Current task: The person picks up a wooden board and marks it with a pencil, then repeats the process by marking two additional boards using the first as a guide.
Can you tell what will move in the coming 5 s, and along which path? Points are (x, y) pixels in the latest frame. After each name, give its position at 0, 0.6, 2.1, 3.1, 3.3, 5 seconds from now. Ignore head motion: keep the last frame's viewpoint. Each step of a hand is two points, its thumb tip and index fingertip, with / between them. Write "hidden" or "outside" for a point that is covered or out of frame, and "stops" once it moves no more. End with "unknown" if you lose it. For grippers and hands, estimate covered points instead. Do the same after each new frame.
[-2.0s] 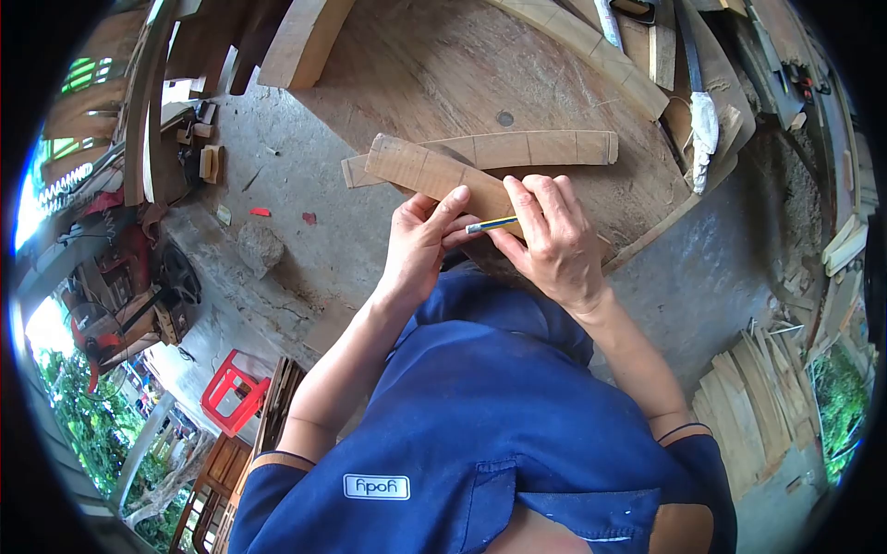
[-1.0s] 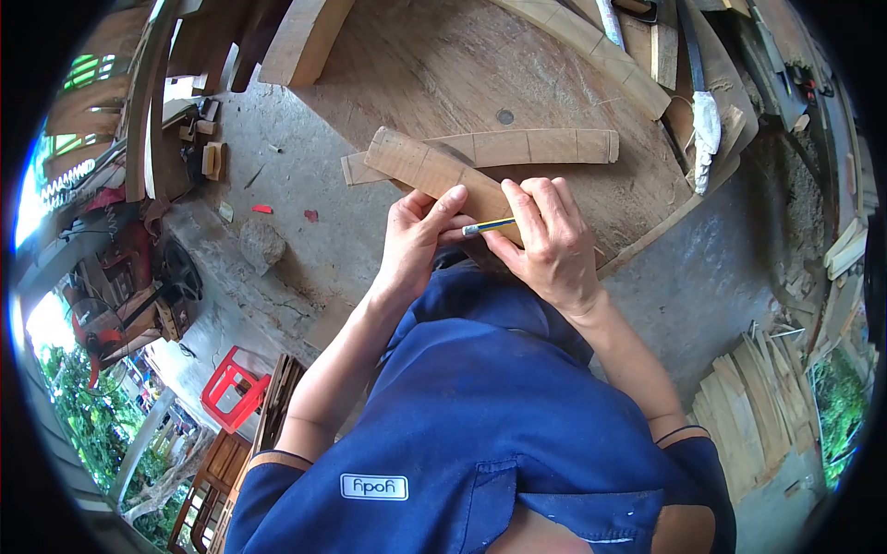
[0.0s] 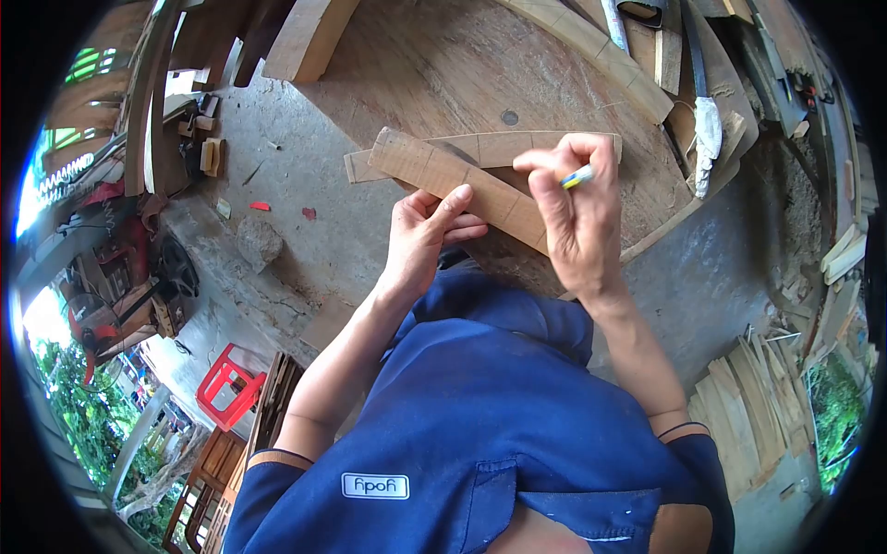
curved wooden board with pencil lines: (486, 195) (475, 187) (474, 214) (504, 210) (500, 196) (493, 194)
yellow and blue pencil: (571, 179) (470, 154) (528, 235) (554, 208) (553, 191) hidden
left hand: (462, 190)/(470, 190) (459, 189)/(469, 190) (449, 214)/(463, 211) (378, 216)/(403, 204) (407, 214)/(420, 199) (427, 212)/(431, 203)
right hand: (524, 174)/(529, 163) (451, 156)/(447, 140) (510, 250)/(506, 201) (548, 232)/(522, 187) (544, 215)/(516, 168) unknown

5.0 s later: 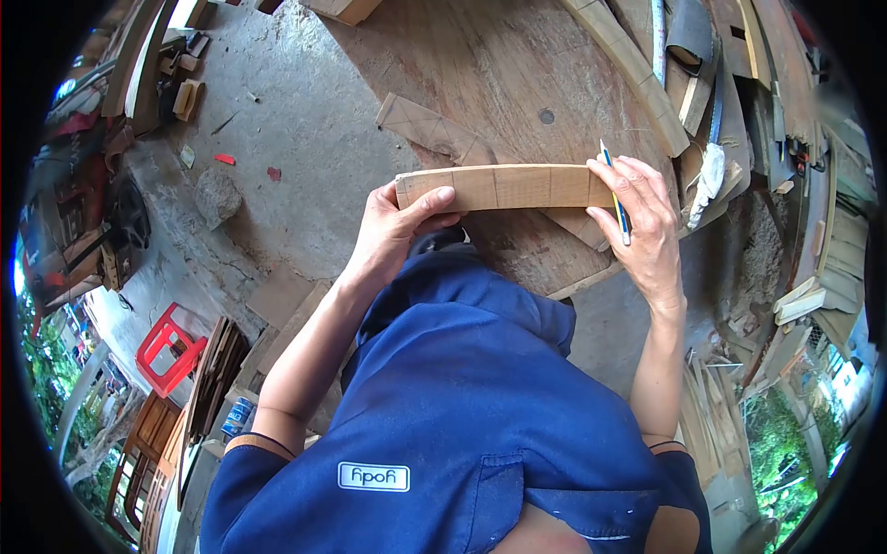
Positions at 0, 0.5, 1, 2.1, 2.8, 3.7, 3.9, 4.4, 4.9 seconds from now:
yellow and blue pencil: hidden (618, 194) (648, 186) (515, 158) (600, 163) (581, 185) (577, 184) (563, 170) (503, 164)

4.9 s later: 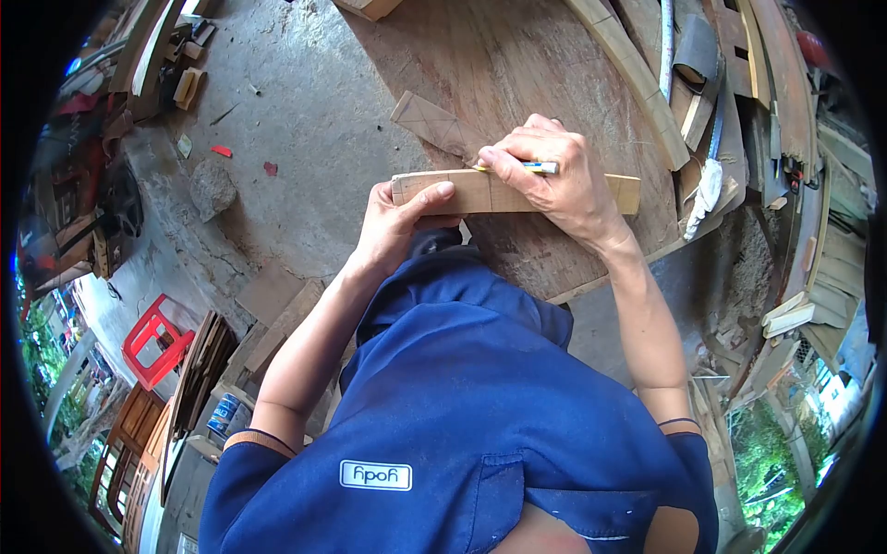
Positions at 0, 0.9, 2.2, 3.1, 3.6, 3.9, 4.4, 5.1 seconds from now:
curved wooden board with pencil lines: (513, 193) (514, 190) (537, 217) (523, 216) (524, 216) (524, 216) (528, 217) (517, 215)
yellow and blue pencil: (517, 168) (585, 170) (588, 270) (562, 271) (560, 270) (562, 270) (569, 268) (567, 211)
left hand: (446, 186)/(451, 185) (446, 186)/(449, 185) (437, 170)/(442, 139) (509, 200)/(509, 199) (517, 202)/(510, 200) (515, 197)/(509, 197) (521, 199)/(511, 198) (513, 196)/(507, 193)
right hand: (488, 160)/(491, 158) (557, 161)/(561, 164) (550, 274)/(589, 246) (525, 279)/(571, 246) (525, 280)/(570, 246) (525, 279)/(571, 246) (535, 278)/(576, 245) (561, 209)/(567, 190)

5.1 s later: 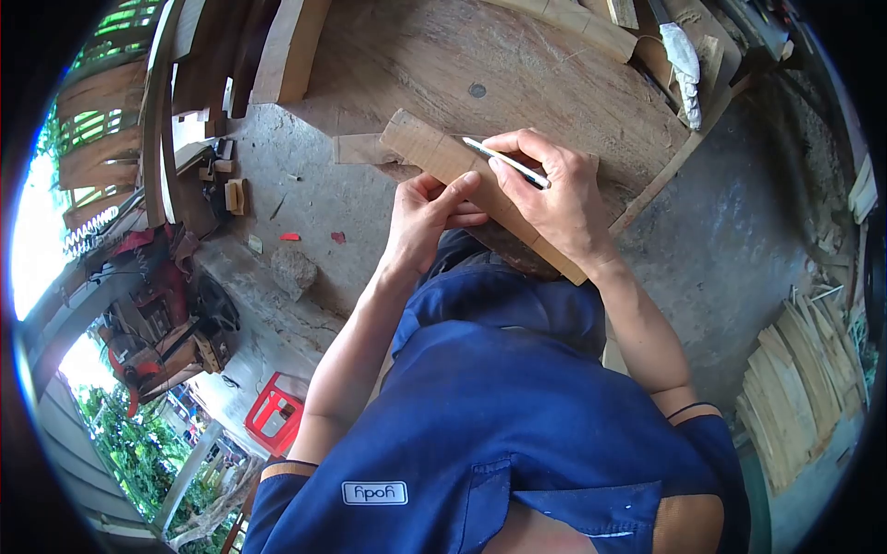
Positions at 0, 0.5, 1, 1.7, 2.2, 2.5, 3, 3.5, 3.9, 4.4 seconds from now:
yellow and blue pencil: (506, 162) (523, 139) (527, 138) (525, 139) (518, 144) (517, 144) (522, 140) (514, 151) (500, 148) (506, 151)
right hand: (498, 163)/(495, 143) (514, 137)/(505, 127) (519, 136)/(506, 128) (515, 138)/(505, 129) (508, 144)/(501, 134) (507, 144)/(501, 134) (512, 139)/(502, 132) (504, 150)/(498, 140) (489, 147)/(487, 141) (496, 152)/(496, 145)

